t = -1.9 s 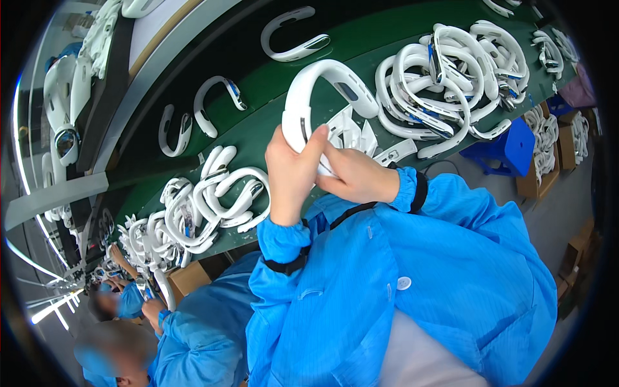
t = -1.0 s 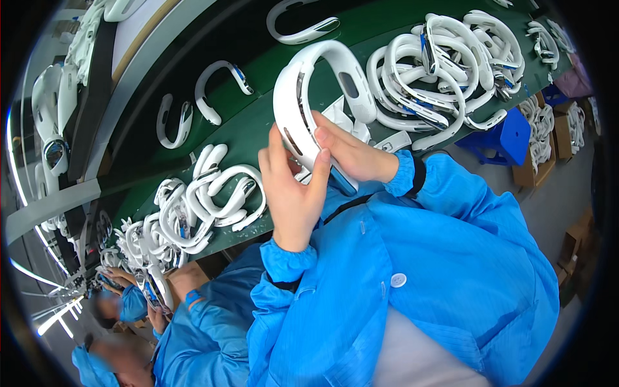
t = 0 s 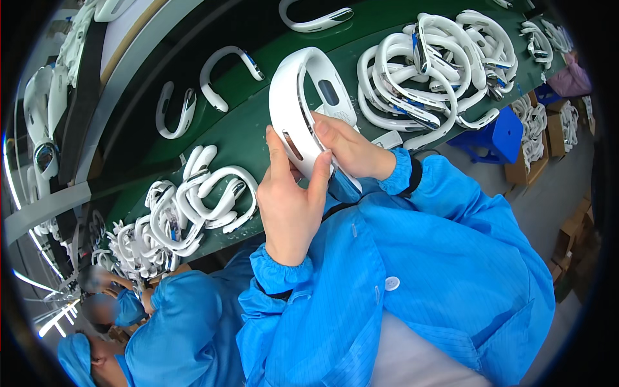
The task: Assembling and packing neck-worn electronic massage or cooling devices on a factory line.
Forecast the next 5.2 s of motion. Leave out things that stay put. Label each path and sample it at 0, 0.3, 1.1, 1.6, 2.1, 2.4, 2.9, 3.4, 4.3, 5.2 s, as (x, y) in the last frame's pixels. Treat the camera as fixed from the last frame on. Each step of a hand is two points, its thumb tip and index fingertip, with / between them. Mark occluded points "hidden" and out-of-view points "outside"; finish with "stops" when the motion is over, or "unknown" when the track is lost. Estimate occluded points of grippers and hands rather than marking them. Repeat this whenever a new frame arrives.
left hand: (322, 158)/(270, 132) (313, 150)/(273, 122) (237, 72)/(257, 81) (226, 72)/(253, 85) (246, 80)/(257, 87) (239, 75)/(257, 87) (223, 116)/(245, 100) (226, 114)/(259, 103) (317, 132)/(319, 143) (303, 132)/(329, 139)
right hand: (314, 125)/(282, 118) (310, 134)/(282, 117) (295, 178)/(275, 142) (300, 172)/(283, 132) (295, 176)/(291, 137) (292, 185)/(284, 169) (296, 184)/(273, 166) (287, 176)/(268, 169) (316, 57)/(312, 91) (317, 87)/(294, 91)

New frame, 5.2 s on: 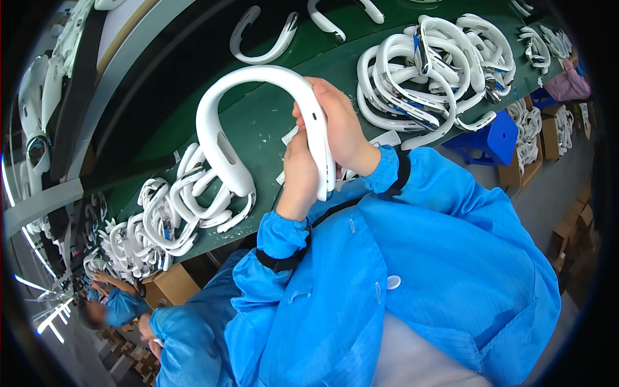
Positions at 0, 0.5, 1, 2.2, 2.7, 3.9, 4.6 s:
white U-shaped neck device: (266, 74) (266, 74) (266, 74) outside outside stops
white U-shaped neck device with blue battery: hidden hidden hidden (223, 85) (227, 80) (223, 134) (233, 131)
left hand: (303, 129)/(328, 136) (282, 123)/(300, 122) (255, 121)/(303, 118) (225, 104)/(225, 100) (244, 77)/(242, 76) (219, 139)/(267, 101) (283, 130)/(293, 89)
right hand: (320, 83)/(295, 86) (321, 65)/(303, 63) (294, 121)/(271, 94) (373, 11)/(371, 1) (317, 124)/(303, 107) (310, 124)/(298, 109) (317, 117)/(307, 111)

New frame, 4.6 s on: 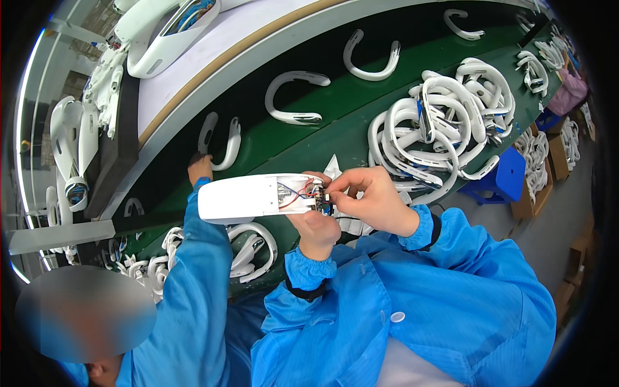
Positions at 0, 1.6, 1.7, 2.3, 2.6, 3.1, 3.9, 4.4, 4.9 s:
white U-shaped neck device with blue battery: (261, 196) (303, 186) (315, 182) (370, 167) (366, 170) (354, 179) (367, 171) (354, 174) (351, 174)
curved white plastic cover: hidden hidden hidden hidden hidden hidden (304, 217) (299, 218) (292, 241)
left hand: (308, 216)/(315, 172) (267, 201)/(324, 197) (283, 187)/(340, 190) (310, 193)/(317, 189) (368, 193)/(359, 166) (370, 196)/(355, 169) (274, 186)/(281, 182) (297, 214)/(293, 214) (282, 232)/(283, 218)
right hand: (334, 198)/(326, 192) (488, 161)/(480, 147) (476, 158)/(465, 145) (388, 156)/(362, 163) (384, 165)/(359, 174) (378, 173)/(354, 182) (388, 159)/(358, 179) (376, 158)/(347, 177) (364, 165)/(348, 182)

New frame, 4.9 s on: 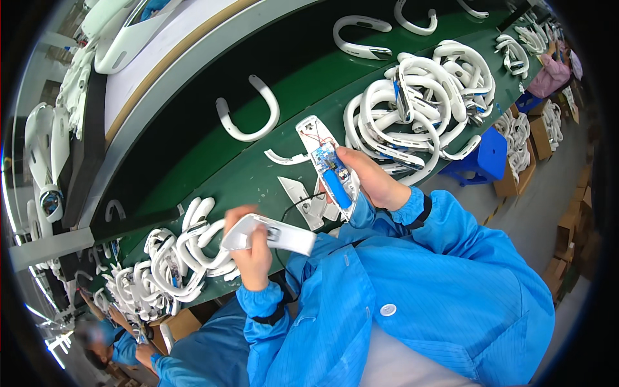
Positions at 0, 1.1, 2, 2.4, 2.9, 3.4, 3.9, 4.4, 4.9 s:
white U-shaped neck device with blue battery: (327, 160) (319, 166) (286, 143) (282, 142) (289, 153) (291, 149) (294, 146) (280, 159) (283, 142)
curved white plastic cover: (271, 234) (303, 237) (283, 185) (277, 187) (287, 192) (291, 193) (296, 187) (282, 201) (286, 183)
left hand: (259, 225)/(259, 210) (290, 244)/(289, 223) (306, 199)/(270, 167) (304, 206)/(255, 180) (311, 218)/(266, 183) (320, 226)/(269, 187) (329, 216)/(279, 182) (256, 185)/(251, 158) (253, 154)/(258, 149)
right hand: (340, 148)/(323, 167) (333, 148)/(308, 165) (313, 199)/(288, 180) (308, 206)/(287, 180) (308, 197)/(280, 185) (312, 194)/(282, 186) (312, 184)/(284, 173) (300, 227)/(278, 201) (306, 224)/(289, 189)

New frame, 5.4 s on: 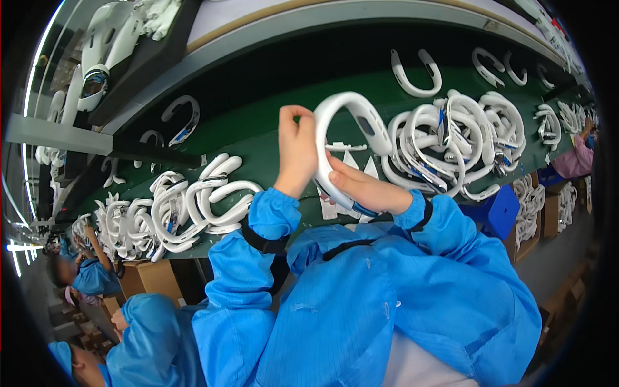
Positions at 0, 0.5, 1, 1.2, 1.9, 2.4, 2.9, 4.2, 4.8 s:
white U-shaped neck device with blue battery: (326, 114) (328, 139) (314, 137) (322, 144) (309, 148) (333, 131) (308, 110) (308, 100) (326, 92)
curved white plastic cover: (322, 155) (321, 182) (303, 173) (307, 181) (300, 182) (329, 174) (352, 156) (348, 150) (311, 140)
left hand: (306, 112)/(308, 111) (297, 159)/(320, 171) (283, 158)/(314, 163) (279, 159)/(319, 162) (274, 134)/(309, 157) (277, 137)/(319, 140) (327, 164)/(348, 173) (323, 152)/(339, 144) (286, 149)/(333, 150)
right hand: (331, 172)/(317, 154) (325, 204)/(309, 167) (311, 190)/(302, 152) (312, 199)/(301, 147) (309, 204)/(295, 177) (327, 160)/(310, 160) (357, 109)/(338, 139) (359, 118)/(332, 133) (338, 142)/(313, 138)

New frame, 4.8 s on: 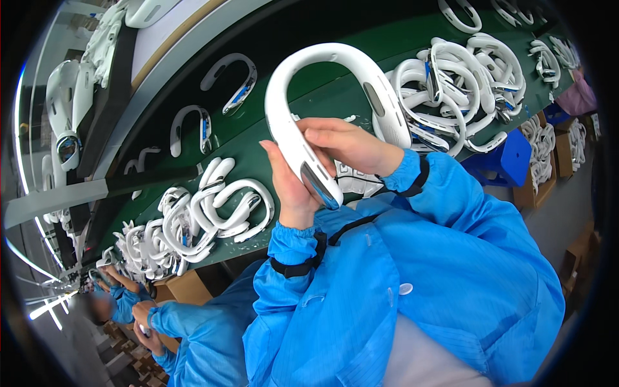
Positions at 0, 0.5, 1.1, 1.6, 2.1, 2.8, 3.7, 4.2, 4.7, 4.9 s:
white U-shaped neck device with blue battery: (285, 75) (293, 83) (312, 86) (310, 85) (313, 88) (288, 104) (274, 183) (270, 211) (270, 218) (276, 215)
curved white plastic cover: (282, 131) (291, 134) (293, 129) (296, 122) (299, 132) (314, 134) (276, 200) (271, 201) (275, 216) (280, 214)
left hand: (259, 146)/(309, 135) (264, 141)/(313, 133) (311, 170)/(289, 152) (301, 167)/(299, 156) (317, 176)/(295, 148) (288, 144)/(329, 143) (250, 175)/(302, 185) (200, 215)/(254, 177) (212, 186)/(251, 176) (221, 174)/(258, 163)
right hand: (309, 127)/(285, 127) (307, 148)/(296, 140) (307, 159)/(290, 99) (313, 151)/(290, 107) (309, 141)/(290, 111) (312, 145)/(310, 129) (290, 185)/(257, 177) (275, 183)/(280, 182) (293, 200)/(288, 191) (291, 205)/(284, 205)

